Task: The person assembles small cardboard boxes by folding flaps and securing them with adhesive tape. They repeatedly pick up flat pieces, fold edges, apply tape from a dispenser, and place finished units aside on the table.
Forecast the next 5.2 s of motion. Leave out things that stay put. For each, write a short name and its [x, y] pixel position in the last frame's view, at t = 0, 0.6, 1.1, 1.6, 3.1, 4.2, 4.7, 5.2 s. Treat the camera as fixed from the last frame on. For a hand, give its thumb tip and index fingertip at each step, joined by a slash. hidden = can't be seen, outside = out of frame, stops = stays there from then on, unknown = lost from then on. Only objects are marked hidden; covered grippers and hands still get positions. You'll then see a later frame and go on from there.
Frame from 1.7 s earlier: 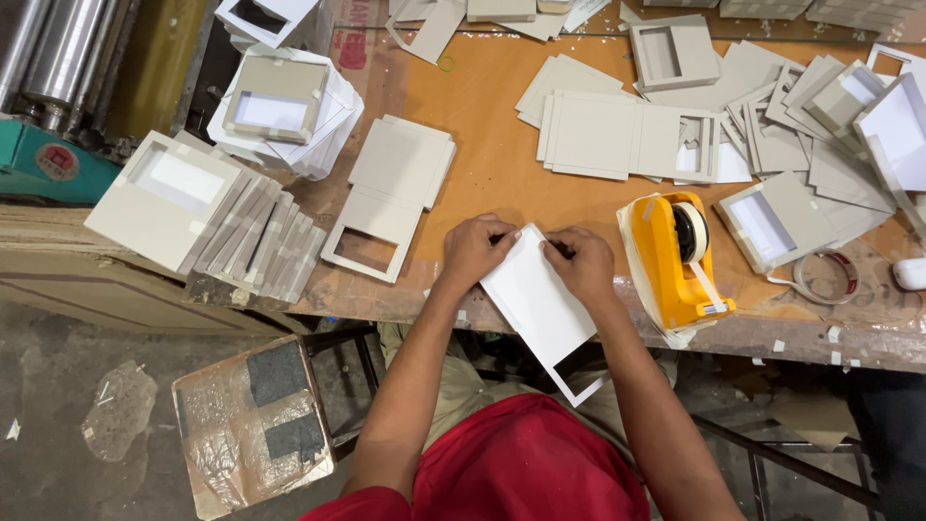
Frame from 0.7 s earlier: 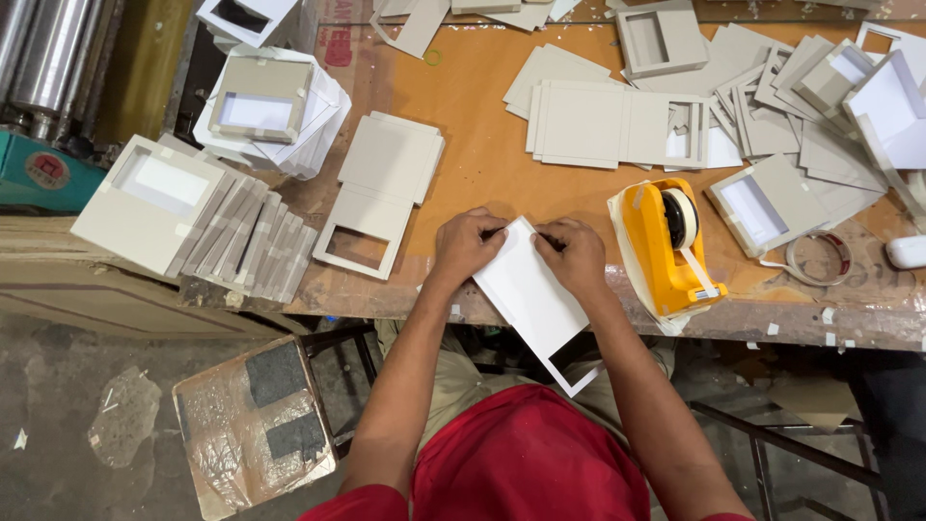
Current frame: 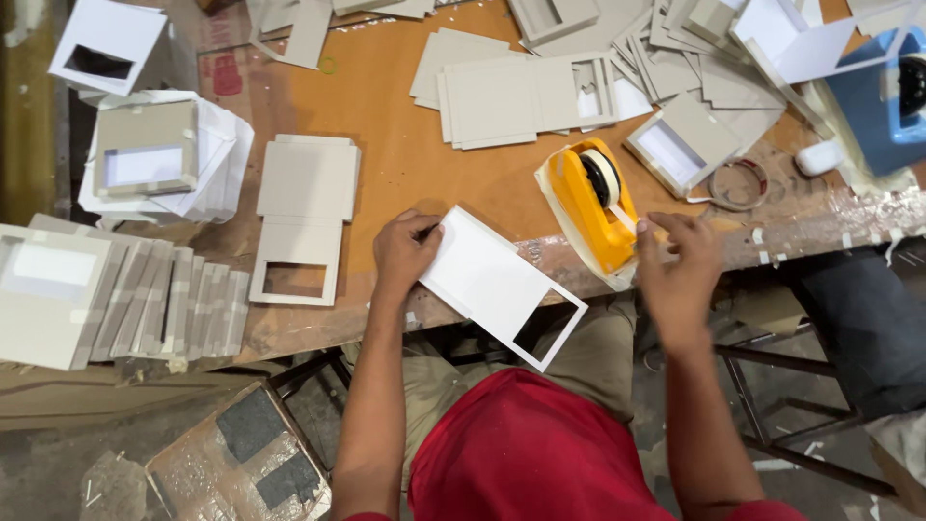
white cardboard box blank with window: [499, 285] [500, 283] [499, 283] [498, 282] [466, 303] [463, 319] stops
small piece of adhesive tape: hidden [634, 220] [637, 241] [638, 245] [536, 237] [511, 243] [508, 246] [519, 254]
left hand: [440, 229]/[438, 220] [440, 228]/[437, 219] [441, 229]/[439, 220] [440, 230]/[437, 220] [452, 258]/[460, 241] [468, 284]/[471, 267] stops
right hand: [640, 231]/[650, 216] [644, 225]/[646, 228] [652, 249]/[673, 248] [649, 256]/[669, 258] [543, 246]/[557, 213] [521, 249]/[524, 218] [514, 260]/[521, 222] [504, 278]/[530, 239]

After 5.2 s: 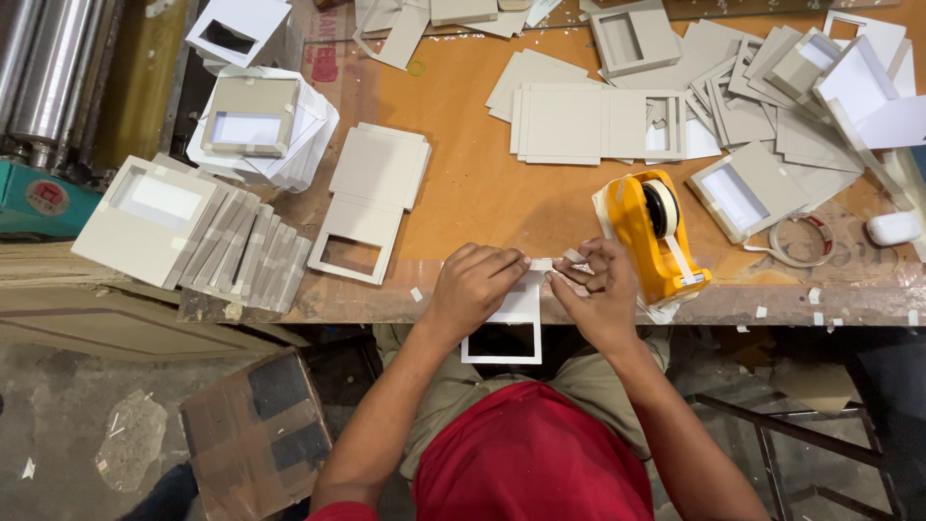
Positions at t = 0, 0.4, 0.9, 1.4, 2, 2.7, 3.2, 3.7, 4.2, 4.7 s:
small piece of adhesive tape: [572, 258] [574, 260] [572, 262] [565, 264] [546, 267] [543, 267] [543, 268] [543, 271] [540, 273] hidden
right hand: [553, 278]/[585, 245] [553, 276]/[583, 244] [552, 281]/[582, 244] [574, 269]/[590, 230] [556, 269]/[558, 231] [553, 269]/[553, 232] [552, 272]/[552, 236] [552, 273]/[549, 236] [551, 274]/[550, 237] [561, 244]/[586, 213]

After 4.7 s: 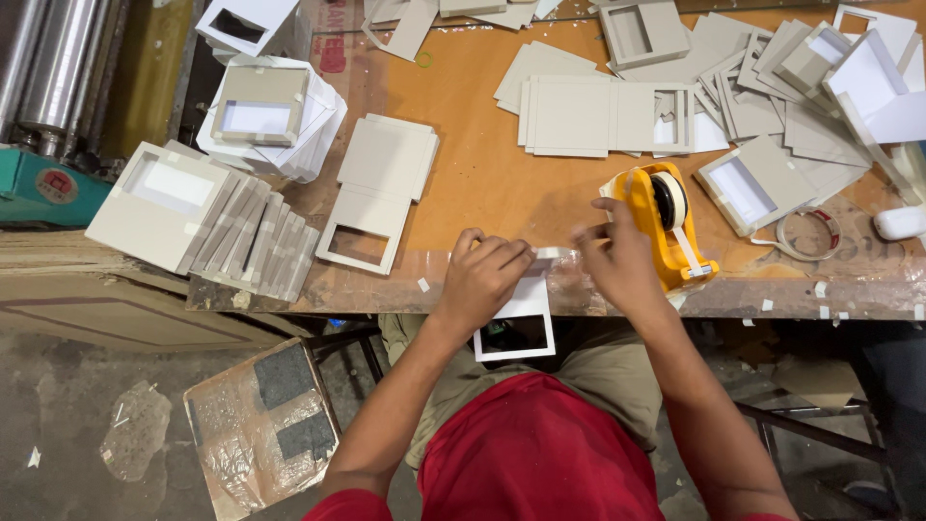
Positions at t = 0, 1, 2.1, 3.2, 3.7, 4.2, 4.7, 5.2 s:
white cardboard box blank with window: [518, 302] [530, 308] [526, 307] [524, 308] [521, 307] [526, 308] [515, 271] [531, 252]
left hand: [522, 264]/[529, 253] [504, 223]/[499, 224] [503, 225]/[504, 222] [504, 225]/[507, 219] [507, 228]/[509, 223] [512, 236]/[507, 236] [429, 256]/[430, 257] [480, 308]/[476, 311]
right hand: [570, 236]/[594, 207] [519, 239]/[521, 227] [515, 235]/[515, 226] [516, 235]/[519, 228] [517, 235]/[535, 230] [517, 235]/[539, 234] [589, 226]/[599, 222] [556, 261]/[557, 257]

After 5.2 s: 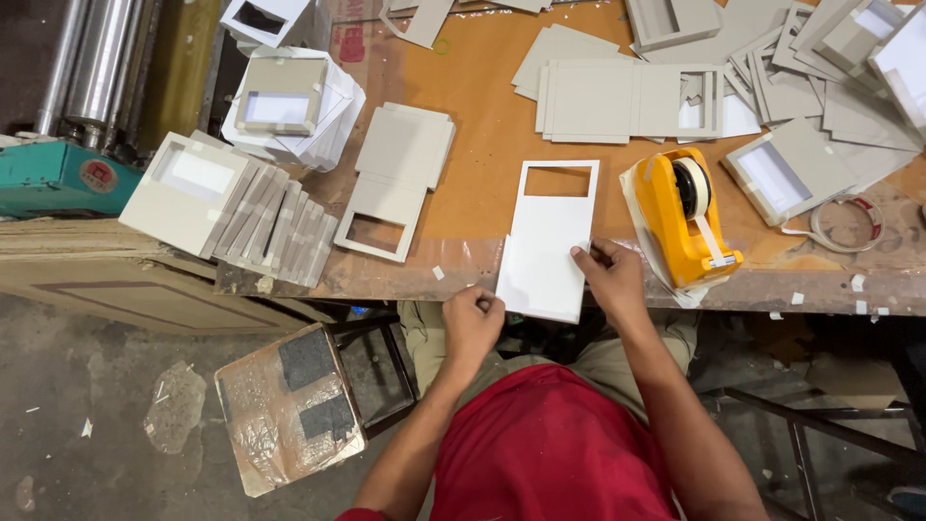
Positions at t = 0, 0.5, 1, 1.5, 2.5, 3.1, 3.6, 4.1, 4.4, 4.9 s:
left hand: [495, 299]/[492, 301] [510, 245]/[501, 224] [517, 222]/[516, 211] [522, 230]/[514, 221] [516, 236]/[513, 227] [516, 234]/[516, 226] [517, 237]/[518, 229] [517, 238]/[519, 230] [514, 237]/[517, 229] [517, 231]/[518, 222]
right hand: [575, 252]/[576, 247] [573, 245]/[574, 232] [586, 229]/[594, 220] [582, 226]/[587, 221] [575, 225]/[582, 219] [579, 227]/[581, 218] stops

